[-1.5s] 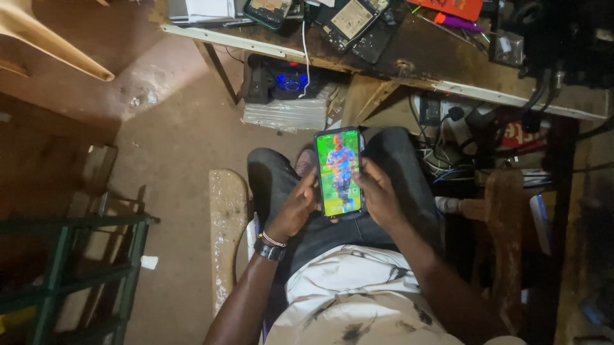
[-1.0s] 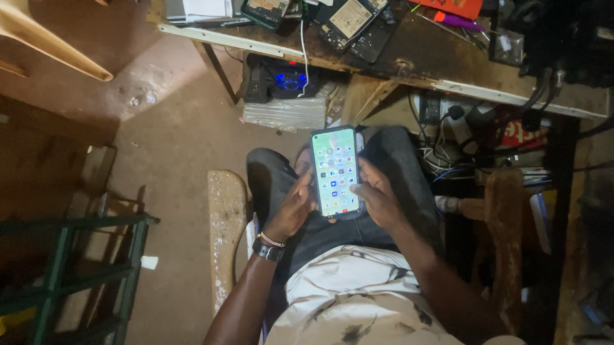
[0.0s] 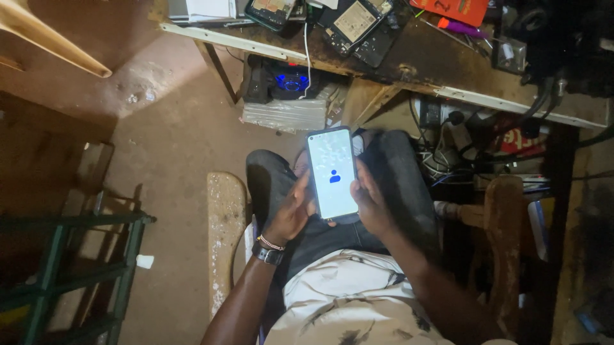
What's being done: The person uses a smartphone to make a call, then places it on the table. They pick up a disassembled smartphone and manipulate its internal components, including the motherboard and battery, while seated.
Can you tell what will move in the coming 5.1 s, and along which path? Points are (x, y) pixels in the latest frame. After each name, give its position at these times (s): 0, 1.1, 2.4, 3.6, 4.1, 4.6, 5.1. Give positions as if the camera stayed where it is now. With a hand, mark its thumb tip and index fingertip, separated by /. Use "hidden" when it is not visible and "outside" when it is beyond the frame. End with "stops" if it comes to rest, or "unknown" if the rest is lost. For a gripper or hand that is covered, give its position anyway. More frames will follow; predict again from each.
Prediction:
smartphone with lit screen: (334, 173) (332, 174) (322, 167) stops
left hand: (304, 183)/(316, 153) (301, 186)/(315, 155) (287, 179)/(304, 150) (297, 182)/(313, 152) stops
right hand: (351, 181)/(344, 158) (357, 179)/(338, 155) (346, 210)/(338, 181) (338, 200)/(341, 166) (333, 208)/(337, 184) (336, 200)/(340, 165) (335, 204)/(340, 190)

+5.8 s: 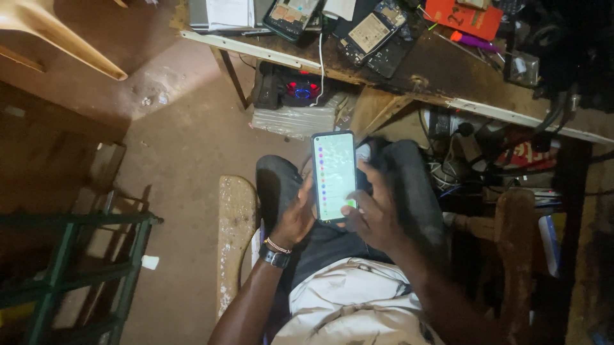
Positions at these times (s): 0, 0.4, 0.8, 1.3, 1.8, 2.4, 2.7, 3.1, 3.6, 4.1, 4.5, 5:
right hand: (344, 205)/(348, 191) (343, 202)/(350, 177) (343, 204)/(345, 189) (349, 203)/(353, 175) (344, 216)/(353, 175) (340, 213)/(346, 189) (338, 212)/(348, 174) (339, 213)/(348, 180) (338, 212)/(342, 189) (339, 210)/(343, 180) (339, 214)/(344, 196) (340, 208)/(342, 179)

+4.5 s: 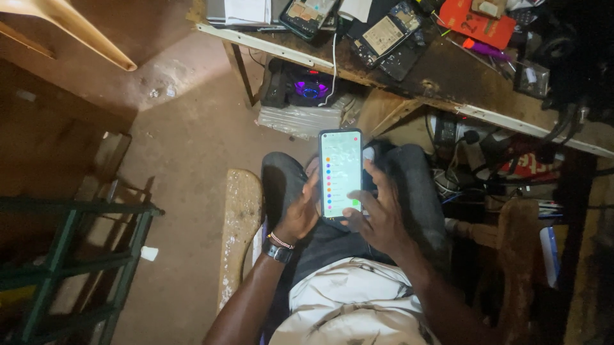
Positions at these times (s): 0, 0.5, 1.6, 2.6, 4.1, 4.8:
right hand: (346, 212)/(351, 195) (347, 206)/(350, 178) (346, 211)/(350, 178) (350, 210)/(355, 174) (345, 208)/(353, 173) (350, 219)/(349, 201)

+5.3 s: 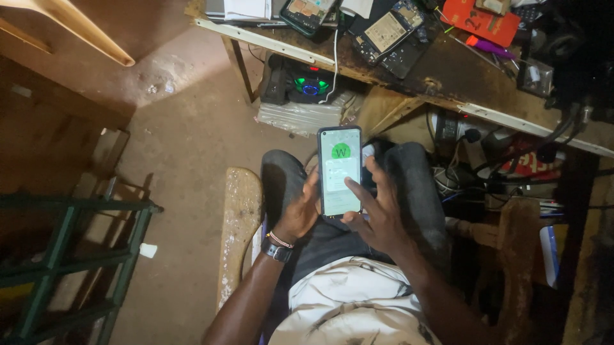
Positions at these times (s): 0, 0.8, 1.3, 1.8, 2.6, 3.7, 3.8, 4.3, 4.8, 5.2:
right hand: (344, 219)/(347, 181) (361, 210)/(361, 176) (359, 211)/(358, 175) (360, 210)/(358, 176) (365, 212)/(358, 182) (360, 220)/(349, 195) (355, 218)/(347, 194) (365, 212)/(355, 184) (380, 185)/(369, 180) (364, 189)/(349, 183)

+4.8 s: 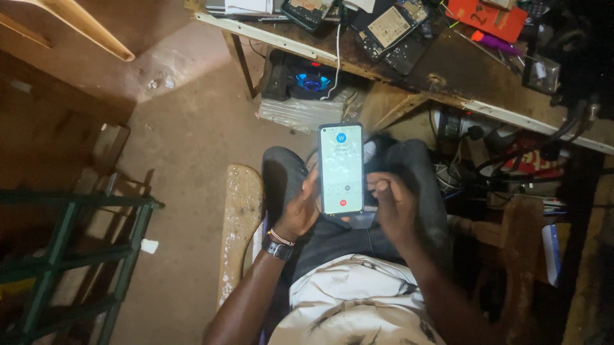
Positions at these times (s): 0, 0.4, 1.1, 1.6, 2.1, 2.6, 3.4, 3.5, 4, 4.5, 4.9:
smartphone with lit screen: (342, 170) (344, 173) (415, 154) outside outside stops
left hand: (308, 180)/(327, 154) (306, 181)/(328, 155) (312, 194)/(344, 163) (349, 184)/(367, 173) (410, 162)/(419, 151) (415, 176)/(409, 160) (283, 149)/(270, 153) (286, 153)/(272, 161) (300, 148)/(287, 152) (300, 146)/(281, 158) (295, 149)/(280, 171)
right hand: (382, 183)/(370, 178) (366, 187)/(351, 181) (424, 177)/(426, 170) outside outside (504, 97)/(484, 103) (466, 83)/(450, 92) (466, 83)/(450, 91) (475, 78)/(453, 90) (483, 77)/(465, 88) (489, 77)/(462, 91)

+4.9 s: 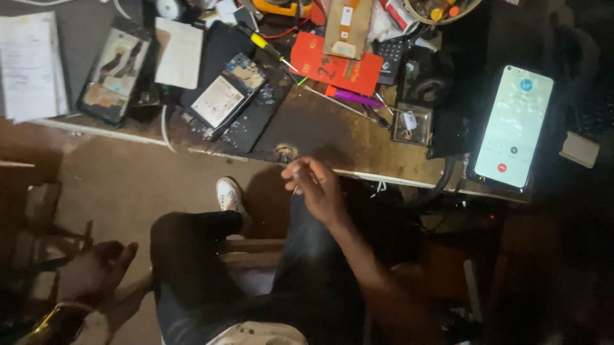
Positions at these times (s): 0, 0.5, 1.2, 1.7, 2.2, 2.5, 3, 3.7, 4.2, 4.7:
disassembled phone with exposed battery and blue motherboard: (224, 96) (224, 96) (224, 96) (224, 96) (224, 96) (229, 89) (227, 90) (223, 86) (309, 134) (318, 149)
left hand: (135, 244)/(123, 270) (122, 275)/(128, 258) (141, 244)/(129, 253) (120, 241)/(115, 241) (210, 185)/(189, 167) (245, 117)/(206, 74) (246, 115)/(216, 80) (246, 109)/(212, 74) (331, 152)/(287, 119) (305, 164)/(283, 132)
right hand: (299, 166)/(289, 172) (294, 171)/(285, 180) (301, 163)/(294, 169) (330, 153)/(325, 156) (295, 162)/(294, 161) (295, 160)/(297, 160) (298, 159)/(299, 159) (305, 157)/(303, 159) (323, 153)/(318, 143) (334, 150)/(324, 132)

